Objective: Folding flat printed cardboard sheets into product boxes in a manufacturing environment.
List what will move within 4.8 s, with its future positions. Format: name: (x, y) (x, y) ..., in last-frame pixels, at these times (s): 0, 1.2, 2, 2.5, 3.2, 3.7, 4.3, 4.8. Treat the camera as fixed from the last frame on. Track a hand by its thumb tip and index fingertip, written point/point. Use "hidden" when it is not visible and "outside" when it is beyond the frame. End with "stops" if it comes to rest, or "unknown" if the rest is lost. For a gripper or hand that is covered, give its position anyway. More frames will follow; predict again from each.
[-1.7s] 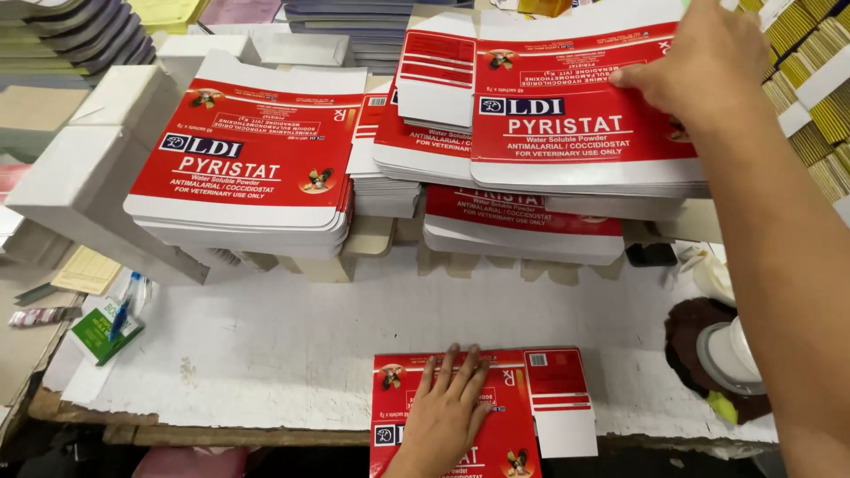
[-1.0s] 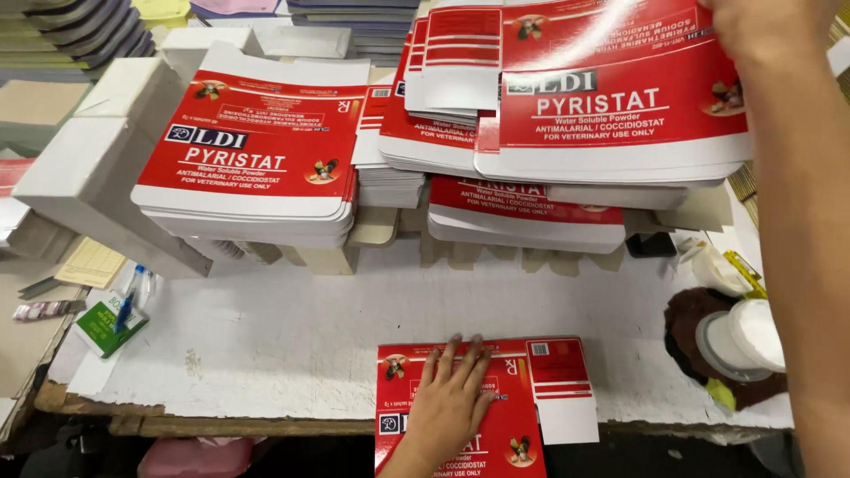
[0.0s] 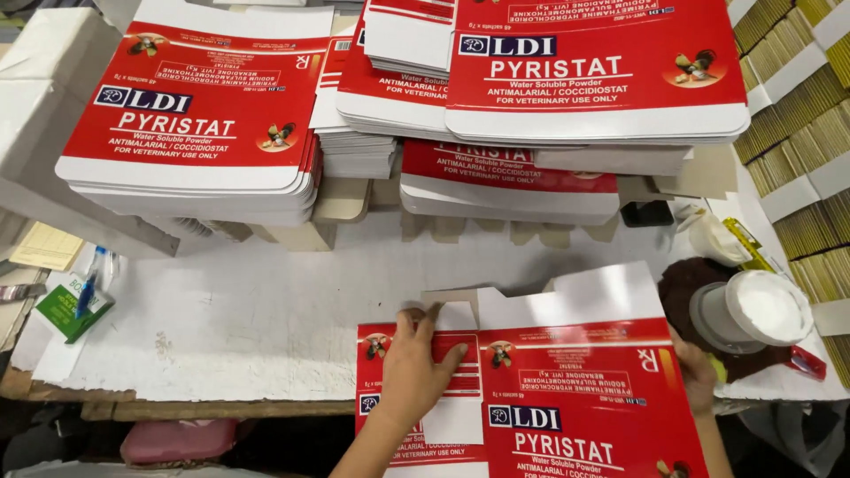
red and white Pyristat carton sheet: (564, 392) (479, 381) (478, 395) (474, 391) (476, 396) (487, 392) (489, 397) (487, 390)
left hand: (462, 348)/(435, 300) (406, 349)/(397, 307) (442, 391)/(387, 344) (439, 389)/(388, 342) (444, 392)/(393, 344) (446, 393)/(394, 346) (450, 383)/(397, 335) (429, 359)/(409, 341)
right hand: (682, 362)/(659, 324) (566, 281)/(585, 242) (689, 322)/(763, 275) (723, 321)/(768, 292) (643, 341)/(643, 307) (574, 338)/(575, 305) (436, 356)/(420, 324) (556, 325)/(586, 276)

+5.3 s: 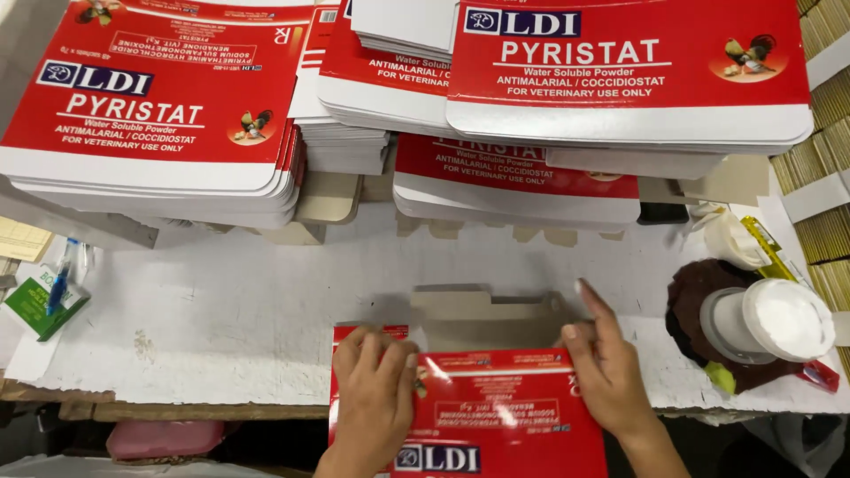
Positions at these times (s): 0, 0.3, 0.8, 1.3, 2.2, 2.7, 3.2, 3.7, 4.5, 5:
red and white Pyristat carton sheet: (494, 412) (457, 407) (454, 403) (452, 412) (441, 401) (438, 421) (436, 422) (437, 414) (358, 349) (358, 349)
red and white Pyristat carton sheet: (598, 56) (598, 56) (598, 56) (598, 56) (598, 56) (582, 47) (583, 28) (582, 29) (684, 305) (568, 416)
left hand: (410, 359)/(414, 348) (382, 348)/(380, 319) (434, 380)/(386, 302) (429, 371)/(391, 350) (435, 373)/(448, 335) (465, 386)/(454, 340) (465, 386)/(451, 341) (466, 385)/(452, 342) (433, 369)/(441, 341) (457, 384)/(427, 330)
right hand: (570, 331)/(580, 287) (480, 306)/(482, 266) (486, 404)/(481, 366) (564, 337)/(563, 287) outside (653, 3)/outside outside outside (698, 252)/(777, 206) (742, 455)/(770, 367)

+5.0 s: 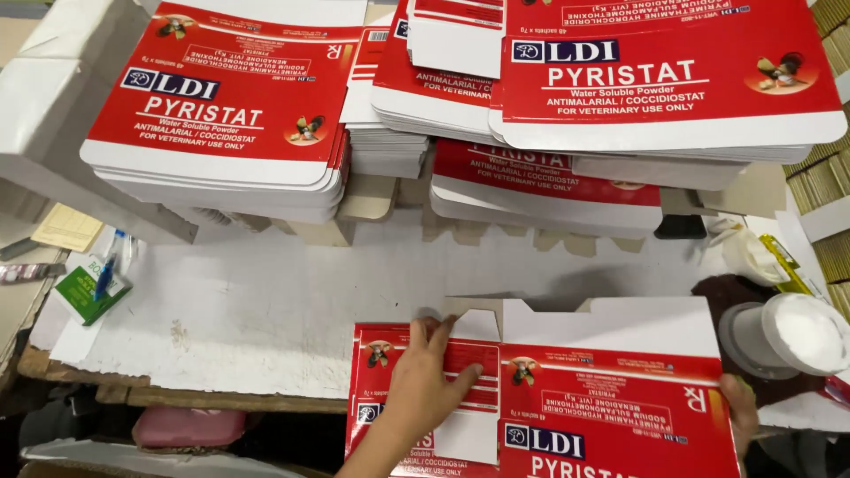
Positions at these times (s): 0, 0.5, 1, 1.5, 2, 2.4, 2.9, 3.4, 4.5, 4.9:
red and white Pyristat carton sheet: (584, 398) (590, 404) (491, 397) (467, 406) (478, 404) (484, 404) (485, 396) (493, 409) (488, 404) (469, 393)
left hand: (477, 368)/(449, 317) (476, 371)/(440, 346) (433, 376)/(415, 319) (403, 364)/(391, 324) (440, 387)/(395, 338) (437, 399)/(395, 344) (440, 389)/(389, 342) (441, 389)/(391, 341) (395, 352)/(401, 355) (456, 359)/(400, 306)
right hand: (758, 439)/(783, 358) (757, 407)/(660, 284) (566, 344)/(631, 284) (562, 313)/(584, 276) (598, 352)/(658, 293) (591, 370)/(639, 307) (584, 361)/(597, 313) (429, 366)/(415, 324) (554, 342)/(551, 302) (472, 318)/(472, 275)

